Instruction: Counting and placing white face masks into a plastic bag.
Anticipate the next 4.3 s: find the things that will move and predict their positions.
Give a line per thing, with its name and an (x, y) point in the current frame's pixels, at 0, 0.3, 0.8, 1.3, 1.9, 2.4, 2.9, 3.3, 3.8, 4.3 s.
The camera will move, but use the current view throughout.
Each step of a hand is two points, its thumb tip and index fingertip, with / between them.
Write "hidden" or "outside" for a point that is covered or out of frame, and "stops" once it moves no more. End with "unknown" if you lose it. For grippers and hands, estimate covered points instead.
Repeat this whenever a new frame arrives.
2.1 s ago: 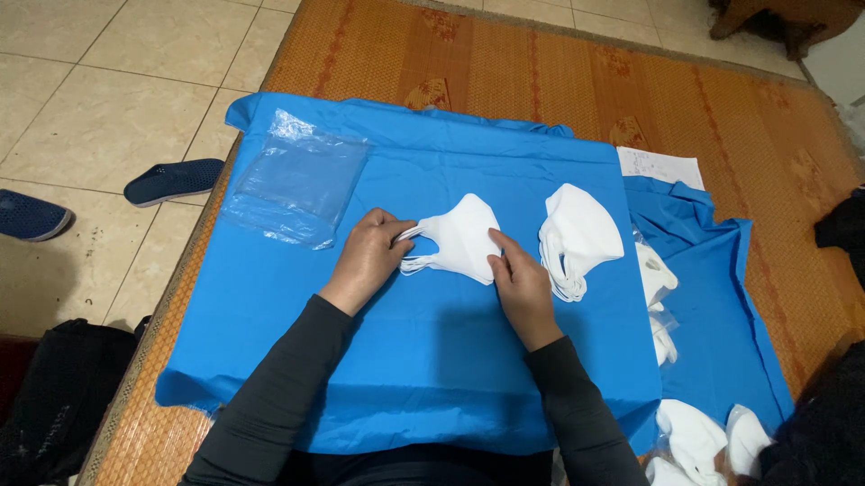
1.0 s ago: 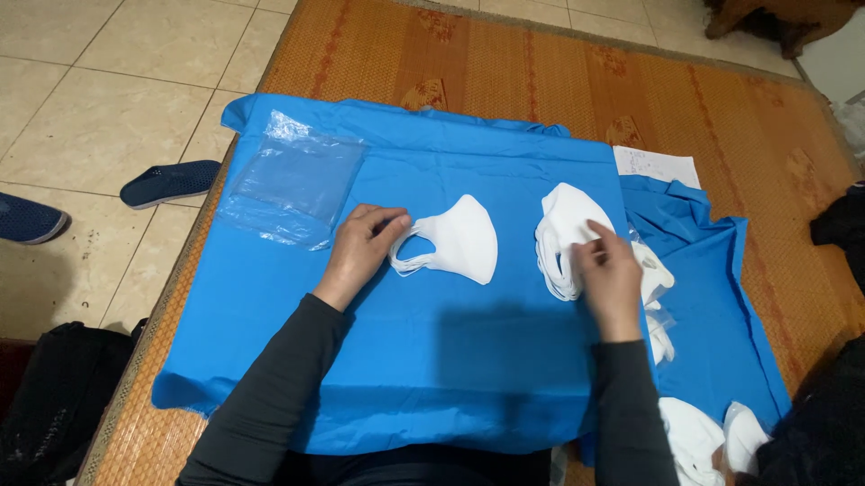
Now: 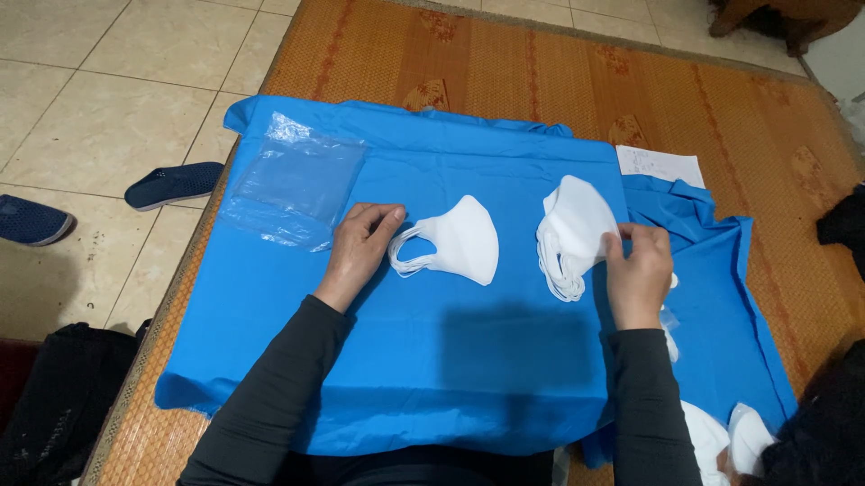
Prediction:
white face mask: (580, 223) (566, 200) (478, 223) (464, 236) stops
white face mask: hidden hidden (582, 228) (582, 228) (582, 228) (582, 228) (580, 228) (581, 226) (583, 223) (511, 215)
left hand: (401, 213)/(401, 212) (415, 226)/(414, 211) (416, 227)/(419, 195) (413, 238)/(417, 221) (407, 244)/(413, 228) (414, 244)/(412, 221) (404, 215)/(403, 211) (402, 215)/(403, 213) (405, 215)/(402, 211) (419, 243)/(433, 204)
right hand: (604, 239)/(620, 227) (596, 229)/(602, 223) (506, 255)/(518, 220) (490, 262)/(498, 232) (487, 261)/(487, 243) (491, 263)/(492, 241) (594, 245)/(620, 219) (588, 250)/(625, 220) (596, 245)/(621, 222) (558, 238)/(558, 223)

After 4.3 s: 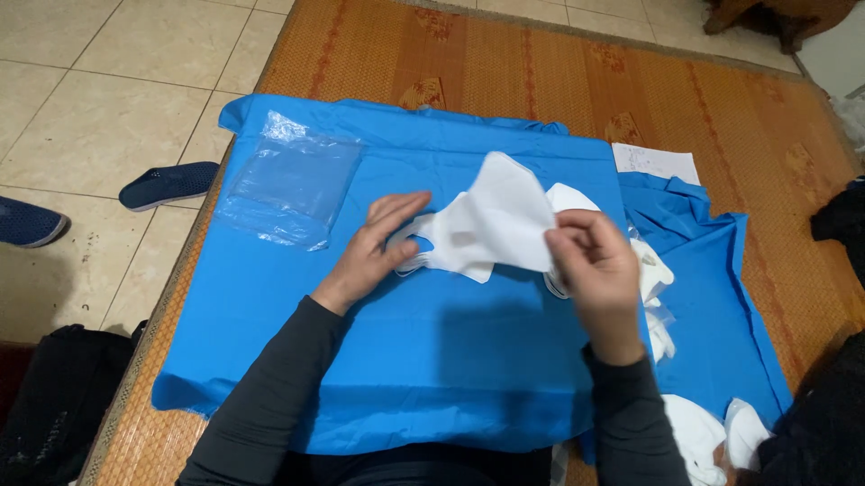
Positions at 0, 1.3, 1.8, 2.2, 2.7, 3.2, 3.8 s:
white face mask: (507, 213) (459, 236) stops
white face mask: (572, 201) (572, 201) (572, 201) (572, 201) (576, 224) (574, 222) (490, 208)
left hand: (415, 242)/(428, 203) (404, 241)/(409, 226) (408, 243)/(405, 227) (416, 233)/(404, 221) (401, 215)/(400, 213) (402, 214)/(400, 214) (420, 248)/(422, 189)
right hand: (554, 236)/(554, 221) (486, 256)/(479, 236) (488, 255)/(480, 234) (530, 247)/(535, 221) (587, 247)/(621, 216) (588, 248)/(612, 221) (531, 244)/(534, 211)

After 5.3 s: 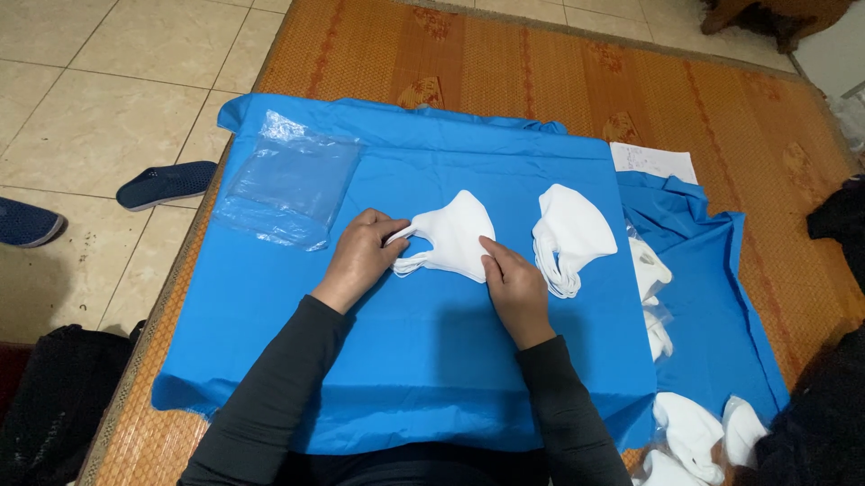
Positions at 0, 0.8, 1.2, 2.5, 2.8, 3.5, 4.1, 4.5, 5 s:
white face mask: (577, 227) (575, 225) (576, 224) (462, 231) stops
left hand: (404, 243)/(409, 224) (406, 218)/(400, 209) (405, 217)/(400, 209) (409, 230)/(413, 213) (411, 243)/(412, 217) (405, 240)/(408, 223) (415, 233)/(406, 210) stops
right hand: (483, 257)/(483, 238) (583, 247)/(621, 216) (586, 246)/(615, 217) (491, 251)/(496, 223) (488, 252)/(486, 232) (488, 254)/(484, 238) (556, 243)/(575, 213) (580, 245)/(619, 216) (579, 245)/(616, 211)

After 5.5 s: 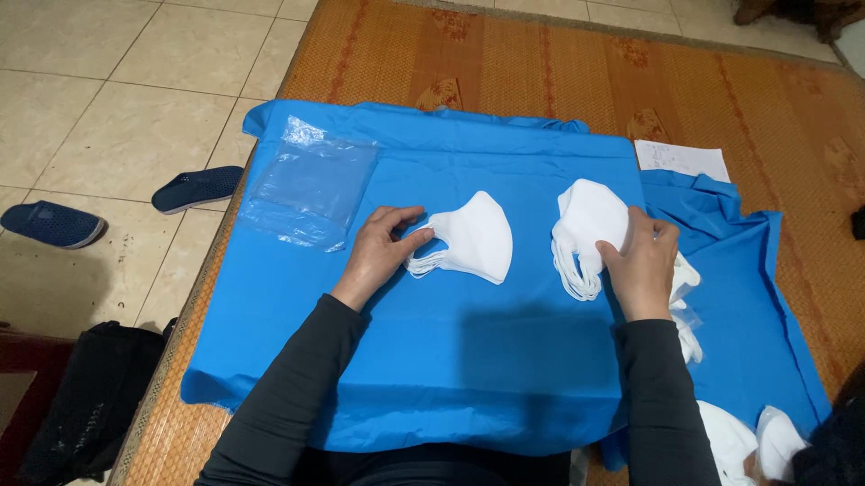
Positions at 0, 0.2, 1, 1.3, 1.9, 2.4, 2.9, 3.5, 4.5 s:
white face mask: (593, 223) (594, 224) (592, 223) (591, 224) (590, 228) (570, 217) (486, 219) (479, 232) (478, 260)
left hand: (431, 234)/(422, 212) (430, 234)/(423, 212) (431, 235)/(423, 212) (432, 235)/(424, 212) (433, 236)/(424, 213) (437, 237)/(431, 207) (419, 223)/(426, 209) (426, 232)/(428, 210) (431, 292)/(422, 263)
right hand: (599, 247)/(635, 209) (599, 248)/(635, 211) (598, 247)/(630, 210) (599, 249)/(627, 217) (598, 248)/(614, 239) (594, 238)/(604, 234) (500, 247)/(509, 234) (501, 247)/(508, 221) (510, 281)/(507, 263)

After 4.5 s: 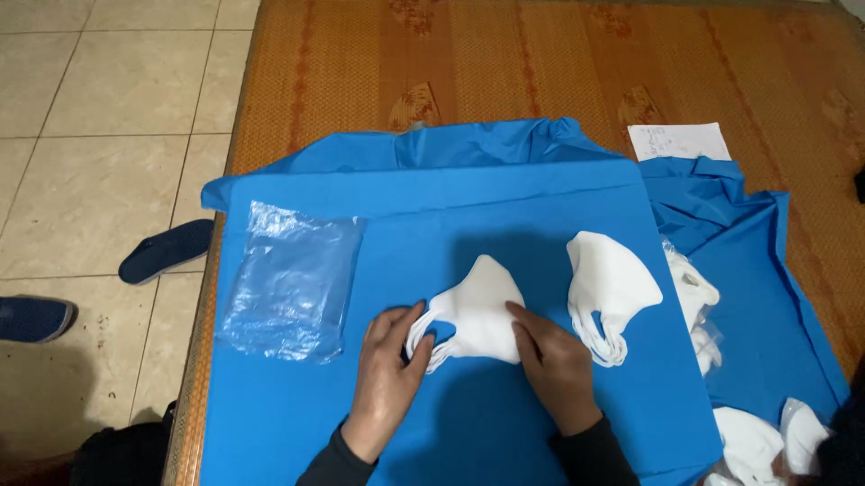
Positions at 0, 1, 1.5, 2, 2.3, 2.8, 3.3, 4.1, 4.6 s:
white face mask: (482, 311) (468, 280) (484, 248) (480, 256) (480, 256) (480, 256) hidden hidden hidden
white face mask: (614, 281) (614, 281) (614, 281) (592, 252) (592, 252) (592, 245) (489, 248) (476, 255) (468, 236)
stack of white face masks: (476, 316) (476, 316) (476, 316) (476, 316) (476, 316) (476, 316) (476, 316) (476, 316) (464, 244)
left hand: (431, 340)/(422, 307) (420, 307)/(416, 266) (444, 261)/(434, 228) (435, 257)/(425, 226) (436, 258)/(425, 227) (441, 260)/(425, 223) (440, 267)/(440, 220) (425, 268)/(427, 242) (417, 252)/(421, 228)
right hand: (515, 328)/(512, 308) (479, 332)/(474, 290) (501, 299)/(503, 259) (597, 274)/(641, 243) (595, 274)/(632, 242) (629, 253)/(636, 249) (525, 257)/(529, 226) (503, 269)/(508, 237) (487, 286)/(481, 245)

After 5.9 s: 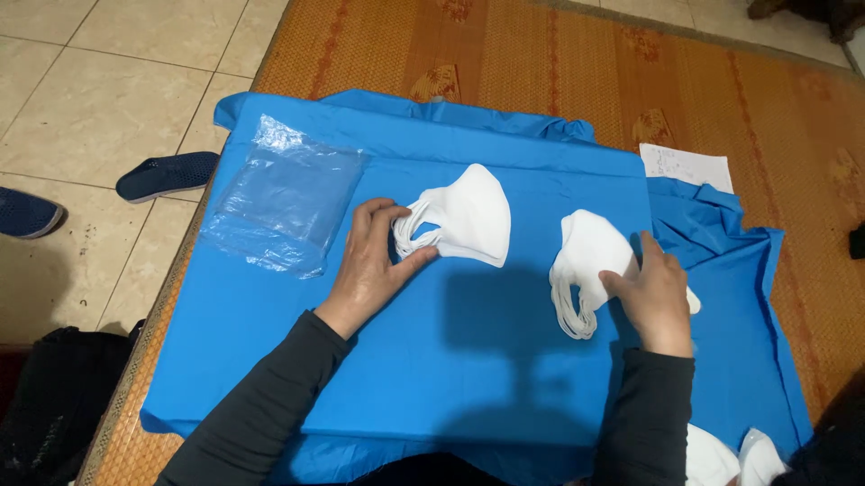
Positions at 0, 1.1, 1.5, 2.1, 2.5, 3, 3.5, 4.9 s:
white face mask: (595, 255) (573, 203) (506, 199) (476, 204) (473, 212) (472, 213) (475, 215) hidden
white face mask: hidden hidden (586, 199) (586, 199) (586, 199) (586, 199) (577, 205) (506, 192)
pile of white face masks: (585, 270) (584, 201) stops
left hand: (435, 257)/(408, 212) (432, 210)/(428, 186) (457, 235)/(440, 166) (427, 217)/(426, 191) (417, 227)/(413, 196) (411, 222)/(418, 203) (428, 215)/(413, 192) (455, 245)/(447, 182)
right hand: (602, 277)/(646, 233) (596, 215)/(610, 190) (551, 216)/(552, 194) (511, 216)/(510, 191) (508, 220)/(502, 202) (506, 223)/(498, 206) (591, 222)/(622, 188) (541, 226)/(549, 192)

